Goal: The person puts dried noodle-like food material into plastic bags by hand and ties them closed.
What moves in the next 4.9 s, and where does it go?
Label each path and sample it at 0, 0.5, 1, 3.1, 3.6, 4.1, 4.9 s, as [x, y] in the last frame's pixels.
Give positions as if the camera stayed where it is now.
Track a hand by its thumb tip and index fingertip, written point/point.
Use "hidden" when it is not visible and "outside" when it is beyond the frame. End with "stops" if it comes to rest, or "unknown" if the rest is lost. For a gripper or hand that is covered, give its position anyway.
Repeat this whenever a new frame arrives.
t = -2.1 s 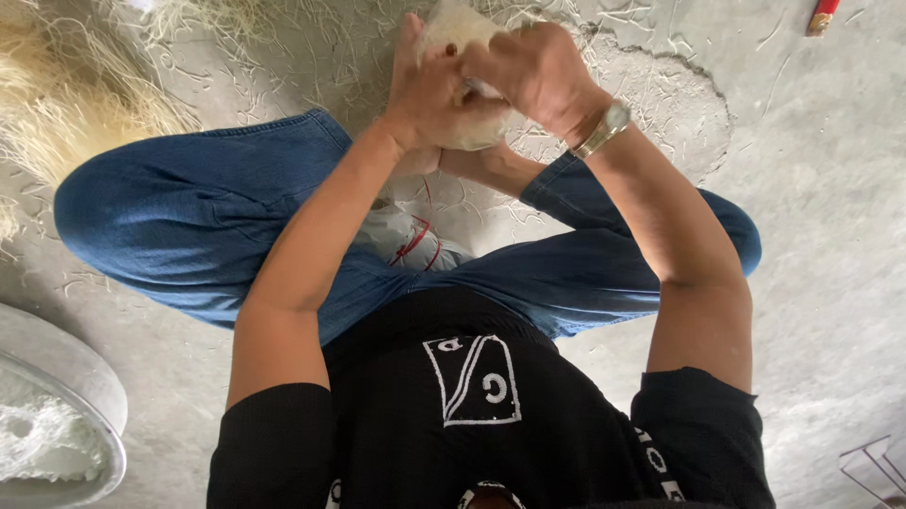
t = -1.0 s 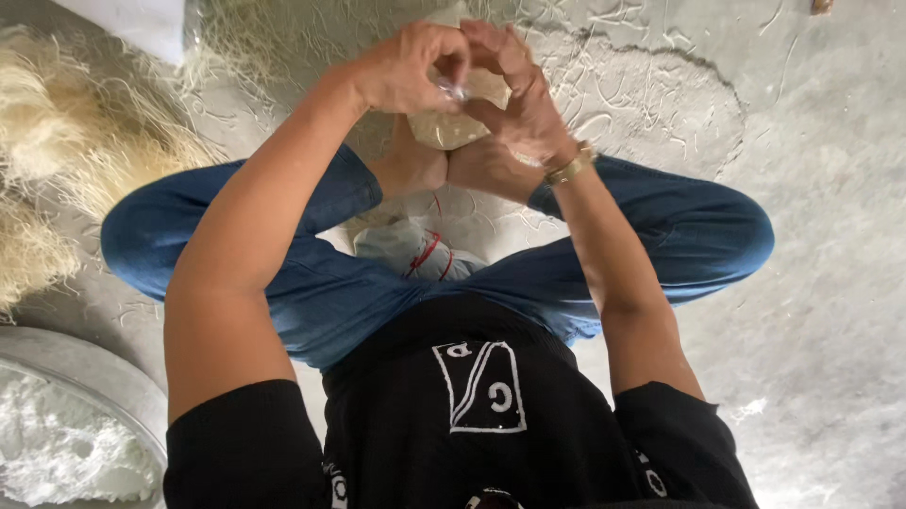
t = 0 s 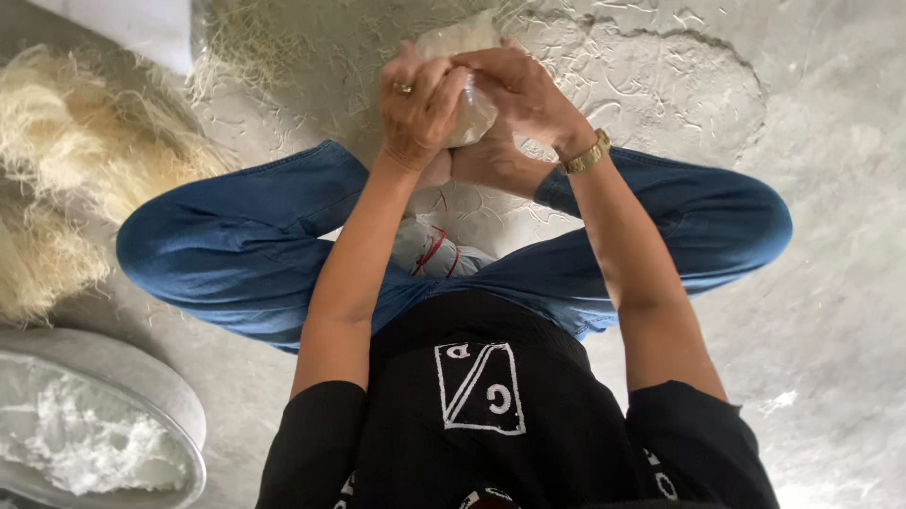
clear plastic bag of dried noodles: [462, 82] [461, 73] [461, 85] [419, 51] [361, 42] [390, 55] [395, 65]
left hand: [453, 69]/[462, 81] [460, 70]/[460, 90] [469, 153]/[461, 168] [408, 123]/[421, 14] [387, 170]/[401, 61] [422, 158]/[437, 80] [428, 153]/[435, 91]
right hand: [478, 81]/[454, 64] [467, 112]/[468, 100] [492, 149]/[484, 146] [464, 100]/[447, 35] outside outside outside

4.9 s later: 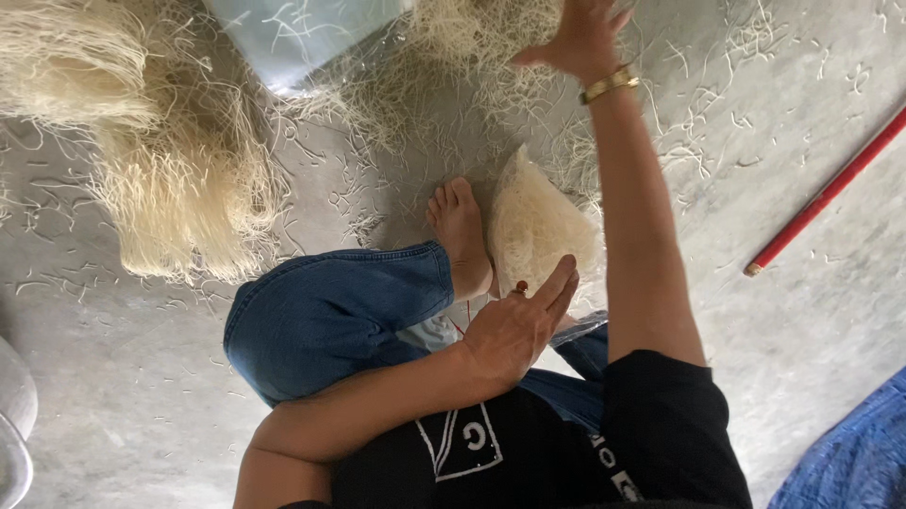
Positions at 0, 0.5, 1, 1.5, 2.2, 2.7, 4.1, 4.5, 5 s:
clear plastic bag of dried noodles: [539, 229] [545, 229] [559, 260] [564, 242] [561, 242] [562, 248] [552, 286] [566, 301] [565, 299]
handful of dried noodles: hidden hidden [682, 306] [538, 245] [537, 251] hidden hidden hidden hidden
left hand: [533, 310]/[573, 280] [521, 298]/[554, 292] [522, 271]/[588, 227] [516, 280]/[589, 239] [500, 265]/[570, 215] [504, 240]/[540, 222] [541, 266]/[559, 223] [550, 297]/[546, 249] [534, 276]/[534, 261]

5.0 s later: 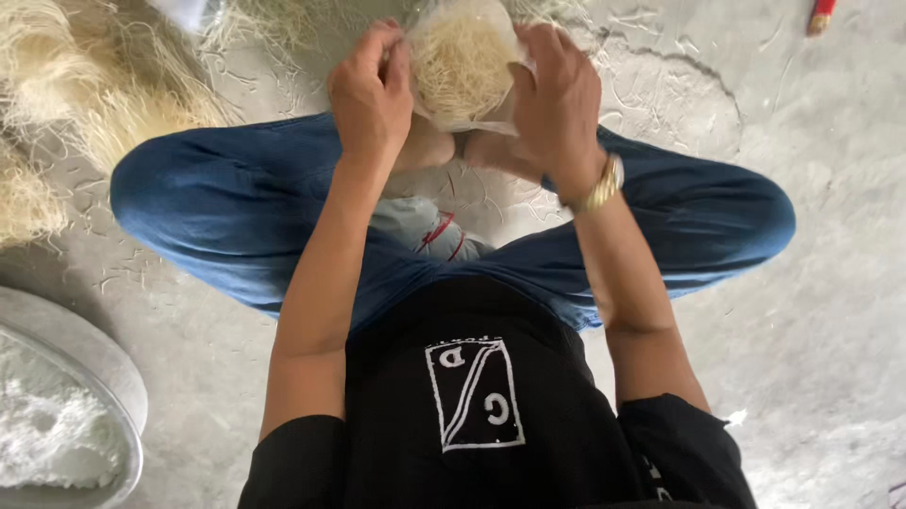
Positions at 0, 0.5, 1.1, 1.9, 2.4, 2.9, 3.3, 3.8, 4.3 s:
clear plastic bag of dried noodles: [462, 64] [446, 55] [460, 36] [472, 46] [481, 71] [488, 75] [495, 78] [501, 78] [482, 78]
left hand: [403, 40]/[406, 33] [377, 80]/[337, 7] [426, 58]/[431, 12] [463, 93]/[443, 2] [450, 42]/[452, 7] [460, 35]/[472, 61] [471, 49]/[477, 16] [505, 52]/[508, 43] [489, 84]/[495, 66]
right hand: [514, 65]/[526, 76] [433, 59]/[421, 59] [493, 83]/[473, 8] [526, 17]/[523, 10] [538, 8]/[537, 21] [506, 57]/[518, 17] [533, 13]/[523, 29] [531, 72]/[533, 73] [511, 68]/[506, 66]

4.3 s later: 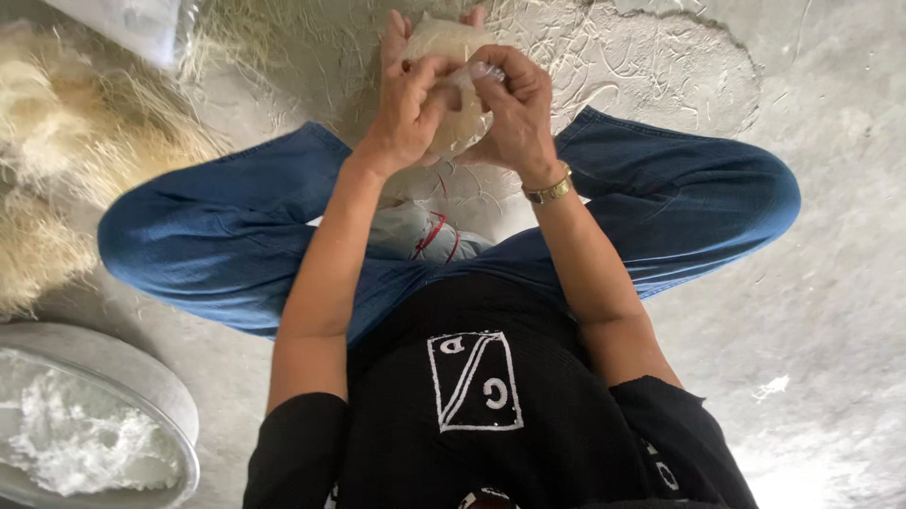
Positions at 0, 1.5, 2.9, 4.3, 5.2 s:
clear plastic bag of dried noodles: [447, 88] [457, 90] [435, 98] [455, 89] [459, 67]
left hand: [457, 91]/[461, 72] [467, 70]/[450, 112] [402, 95]/[423, 55] [452, 135]/[446, 148] [462, 78]/[496, 76]
right hand: [475, 74]/[469, 73] [487, 56]/[490, 82] [427, 76]/[413, 80] unknown

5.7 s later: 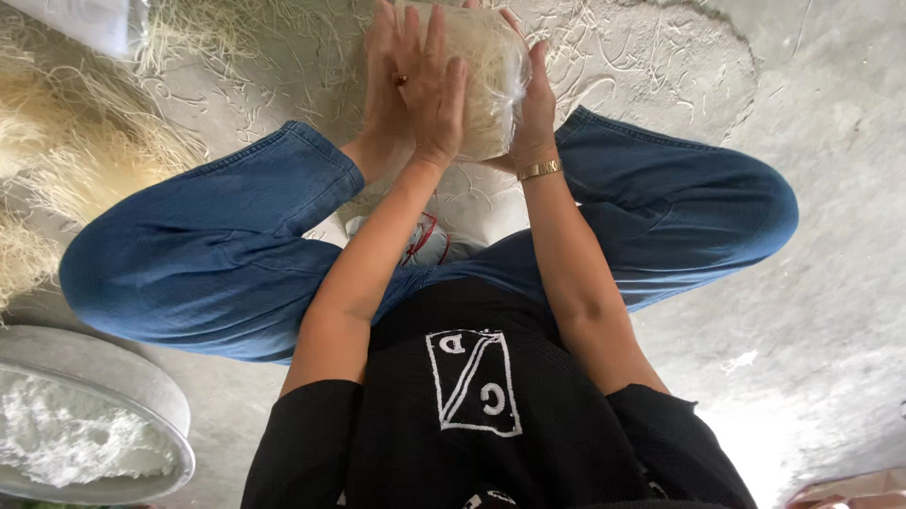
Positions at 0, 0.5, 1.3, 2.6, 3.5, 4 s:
clear plastic bag of dried noodles: [470, 82] [467, 80] [465, 87] [481, 123] [443, 116] [449, 108]
left hand: [463, 57]/[436, 4] [463, 56]/[445, 7] [458, 102]/[438, 106] [514, 149]/[506, 160] [460, 76]/[450, 97] [459, 107]/[434, 65]
right hand: [544, 46]/[487, 25] [536, 44]/[470, 48] [542, 32]/[543, 48] [529, 66]/[543, 108] [440, 151]/[436, 94] [456, 92]/[457, 103]

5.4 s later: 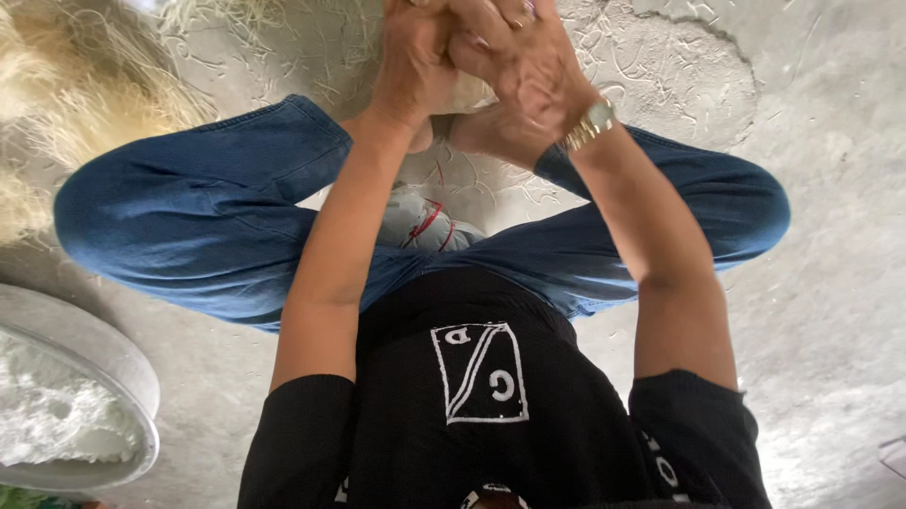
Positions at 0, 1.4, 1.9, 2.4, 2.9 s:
left hand: [464, 34]/[462, 59] [465, 84]/[450, 89] [480, 89]/[450, 46] [495, 95]/[461, 106] [456, 81]/[437, 107]
right hand: [447, 111]/[455, 56] [474, 73]/[471, 83] [471, 77]/[476, 87] [448, 64]/[465, 89] [466, 75]/[472, 99]

